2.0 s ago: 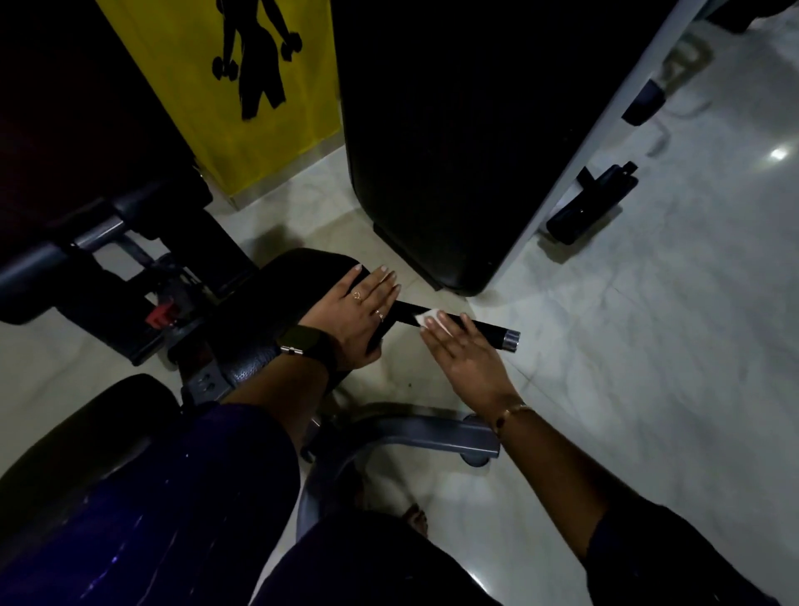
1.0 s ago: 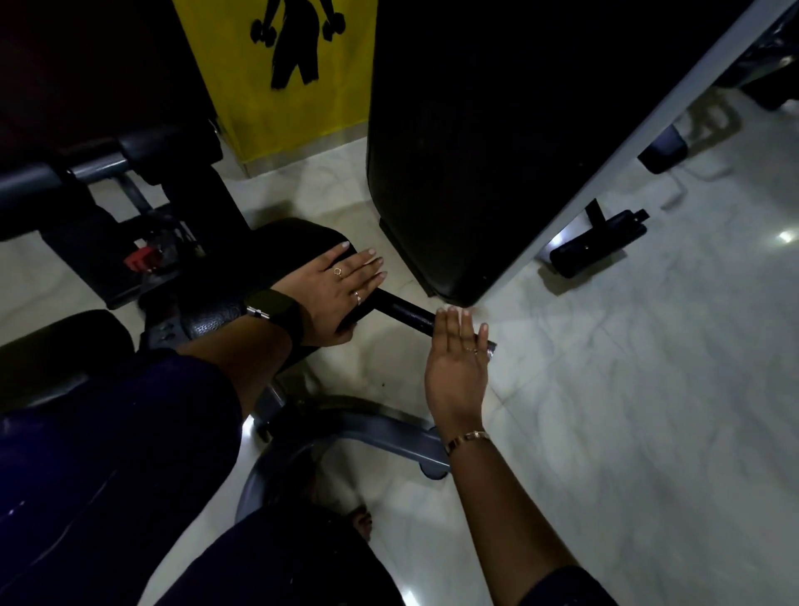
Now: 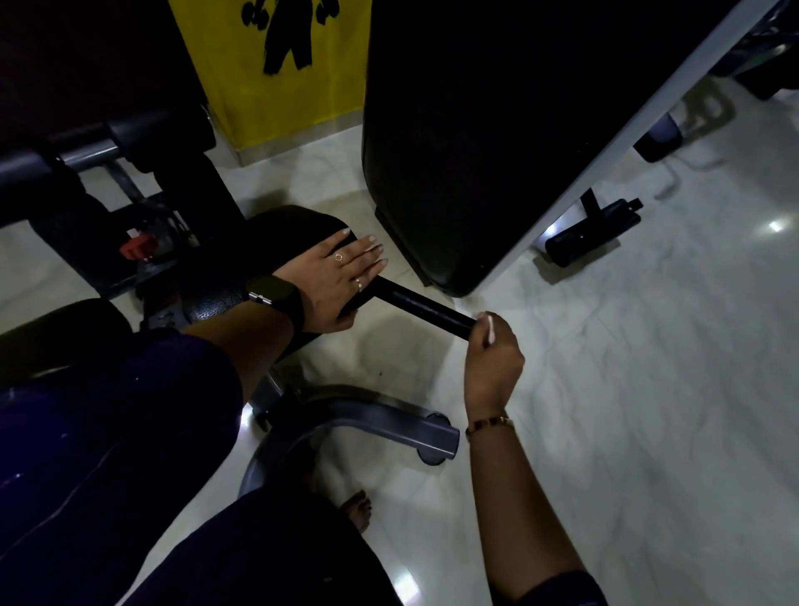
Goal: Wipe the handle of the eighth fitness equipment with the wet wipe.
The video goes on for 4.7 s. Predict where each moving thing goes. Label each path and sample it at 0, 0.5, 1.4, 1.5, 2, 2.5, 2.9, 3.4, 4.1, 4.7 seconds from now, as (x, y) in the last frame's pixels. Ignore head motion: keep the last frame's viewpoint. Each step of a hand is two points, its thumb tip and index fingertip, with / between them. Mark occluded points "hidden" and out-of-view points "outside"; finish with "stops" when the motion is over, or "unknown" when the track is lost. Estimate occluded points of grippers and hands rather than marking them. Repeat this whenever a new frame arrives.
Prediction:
white wet wipe: (491, 330) (487, 330) (397, 279) (388, 273) (403, 284) (409, 277) (415, 290) (409, 302) (402, 317) (416, 328)
right hand: (491, 316)/(480, 320) (472, 318)/(486, 313) (405, 287)/(409, 288) (391, 279)/(394, 280) (410, 328)/(396, 293) (419, 275)/(415, 259) (415, 280)/(418, 275) (406, 306)/(390, 291) (377, 315)/(378, 304) (408, 324)/(400, 315)

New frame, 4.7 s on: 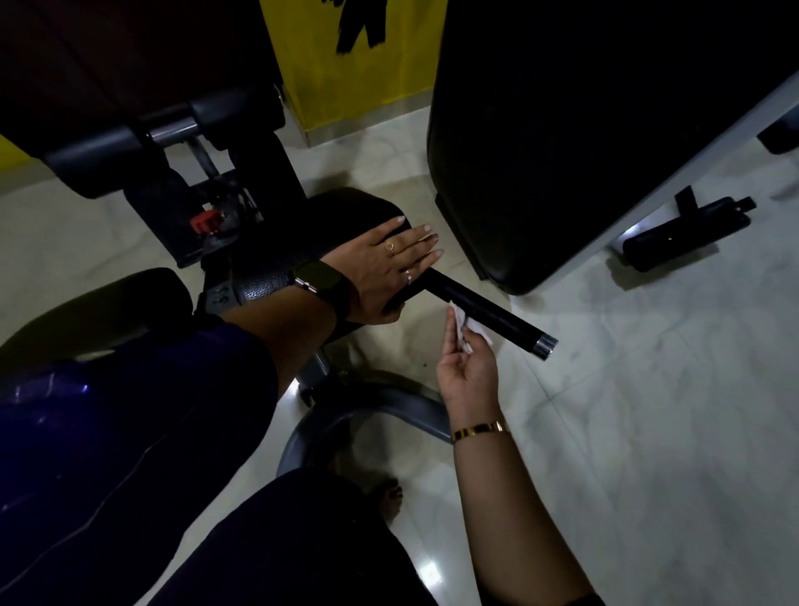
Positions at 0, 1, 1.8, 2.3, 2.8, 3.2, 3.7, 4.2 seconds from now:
white wet wipe: (466, 329) (467, 292) (494, 316) (487, 287) (475, 293) (494, 305) (520, 321) (550, 340)
right hand: (458, 323)/(449, 313) (481, 329)/(461, 298) (517, 352)/(490, 320) (478, 329)/(486, 296) (481, 333)/(477, 297) (464, 311)/(454, 286) (525, 352)/(543, 325) (509, 359)/(543, 336)

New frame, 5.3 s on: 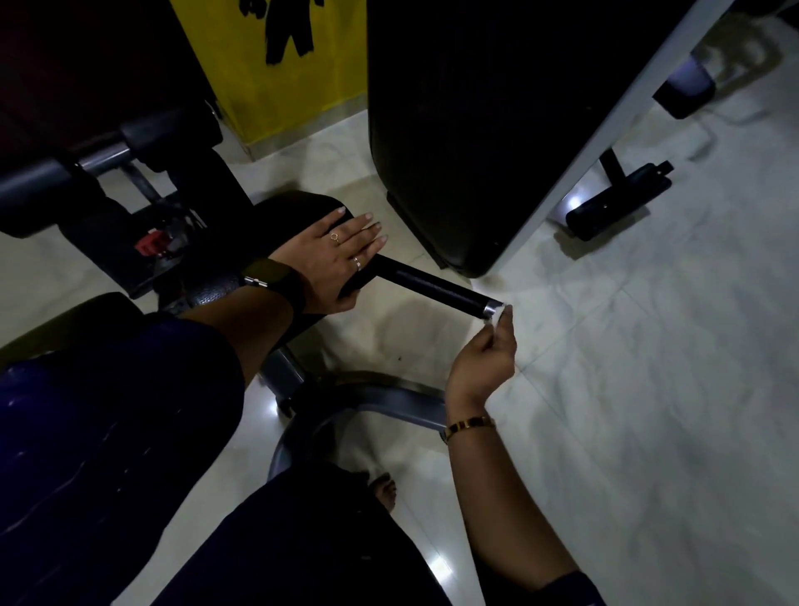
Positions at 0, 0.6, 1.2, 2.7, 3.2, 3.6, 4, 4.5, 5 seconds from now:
white wet wipe: (498, 314) (439, 285) (415, 274) (440, 269) (438, 299) (436, 324) (400, 325) (427, 294) (532, 315)
right hand: (490, 328)/(508, 312) (451, 303)/(445, 290) (425, 287)/(420, 281) (450, 277)/(444, 276) (401, 276)/(388, 271) (458, 320)/(439, 302) (399, 318)/(392, 314) (434, 294)/(415, 286) (548, 323)/(535, 305)

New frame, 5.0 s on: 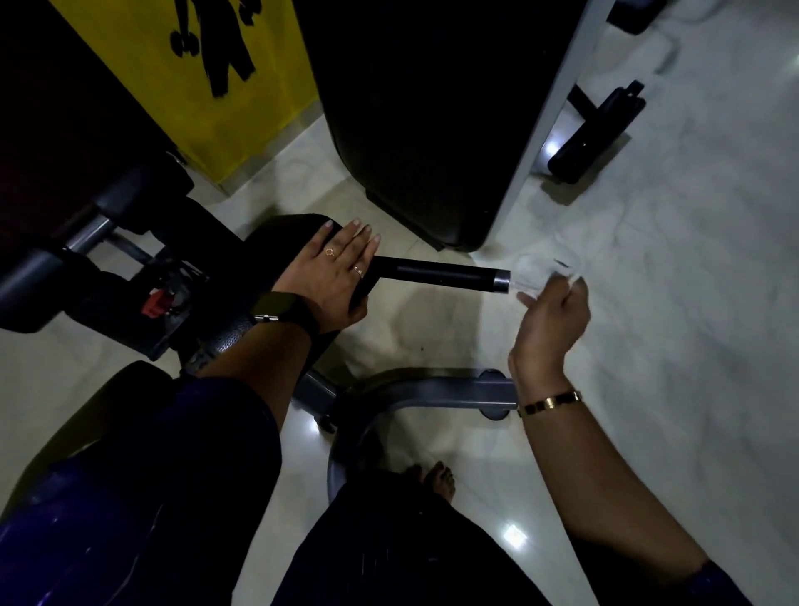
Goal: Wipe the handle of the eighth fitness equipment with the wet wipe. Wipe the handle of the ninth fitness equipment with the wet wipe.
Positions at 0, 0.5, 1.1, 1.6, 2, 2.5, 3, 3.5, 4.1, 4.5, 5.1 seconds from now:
white wet wipe: (543, 275) (396, 252) (420, 251) (450, 250) (448, 290) (265, 580) outside hidden hidden outside outside
left hand: (370, 292)/(374, 228) (371, 297)/(373, 226) (366, 292)/(369, 229) (377, 226)/(382, 228) (411, 285)/(428, 297) (246, 591)/(263, 585) outside unknown
right hand: (560, 279)/(544, 265) (404, 254)/(403, 255) (500, 310)/(482, 305) (456, 250)/(446, 217) (444, 289)/(449, 277) (288, 539)/(254, 538) outside unknown

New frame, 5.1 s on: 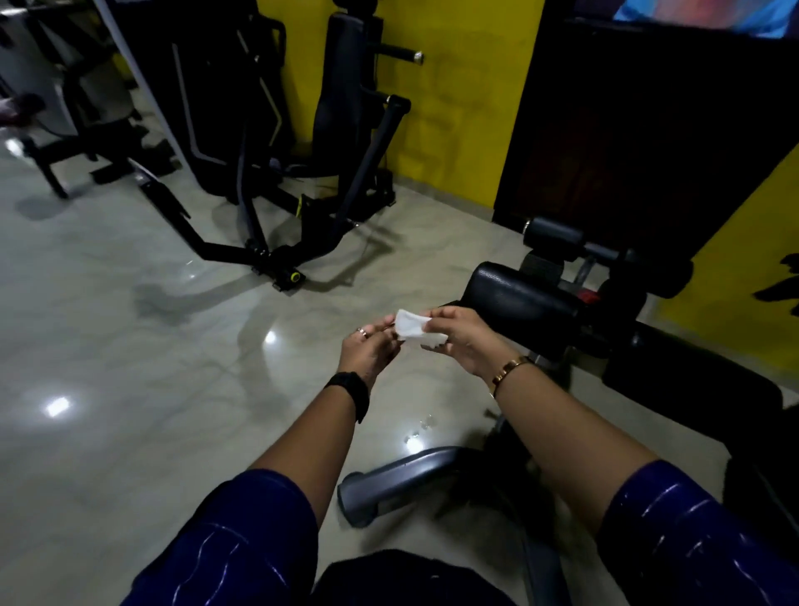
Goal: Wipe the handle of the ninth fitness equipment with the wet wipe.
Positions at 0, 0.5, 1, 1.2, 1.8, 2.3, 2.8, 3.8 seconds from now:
white wet wipe: (417, 327) (425, 313) (372, 330) (373, 331) (401, 324) (406, 316) (404, 316) hidden
left hand: (393, 339)/(400, 325) (355, 316)/(377, 323) (340, 315)/(372, 328) (342, 316)/(373, 327) (395, 352)/(374, 319) (405, 343)/(383, 313) (405, 340)/(384, 312) (399, 344)/(382, 313)
right hand: (421, 330)/(419, 321) (426, 322)/(425, 311) (387, 343)/(382, 343) (395, 340)/(379, 340) (433, 336)/(405, 327) (432, 334)/(409, 322) (430, 331)/(406, 323) (440, 309)/(435, 295)

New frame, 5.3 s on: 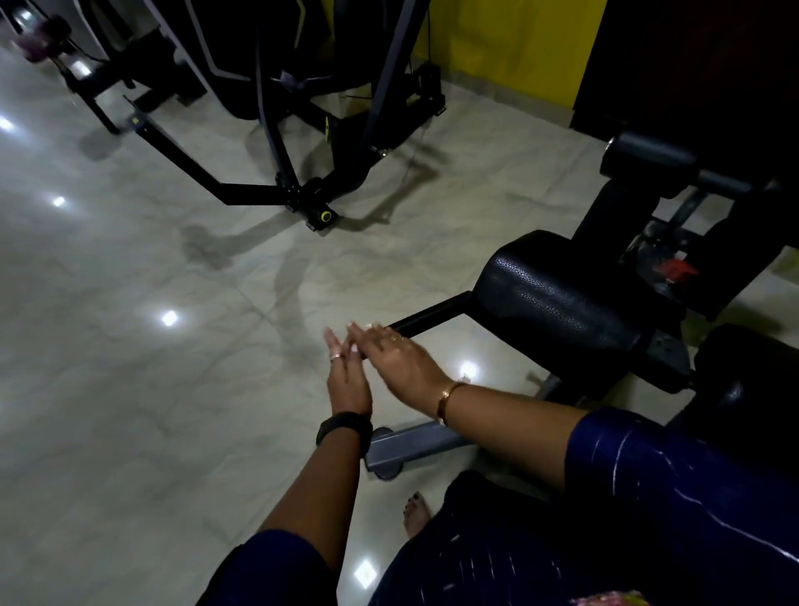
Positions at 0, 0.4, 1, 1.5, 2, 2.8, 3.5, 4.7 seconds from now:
white wet wipe: hidden hidden hidden hidden hidden (422, 363) (433, 337) (436, 323)
left hand: (349, 344)/(327, 328) (309, 346)/(324, 347) (315, 343)/(333, 342) (354, 350)/(334, 315) (385, 367)/(359, 338) (374, 371)/(359, 318) (373, 371)/(361, 322) (390, 356)/(381, 335)
right hand: (391, 351)/(359, 323) (370, 349)/(343, 321) (361, 367)/(349, 364) (422, 315)/(406, 313) (434, 321)/(405, 303) (427, 374)/(419, 361) (434, 346)/(432, 327) (445, 330)/(437, 314)

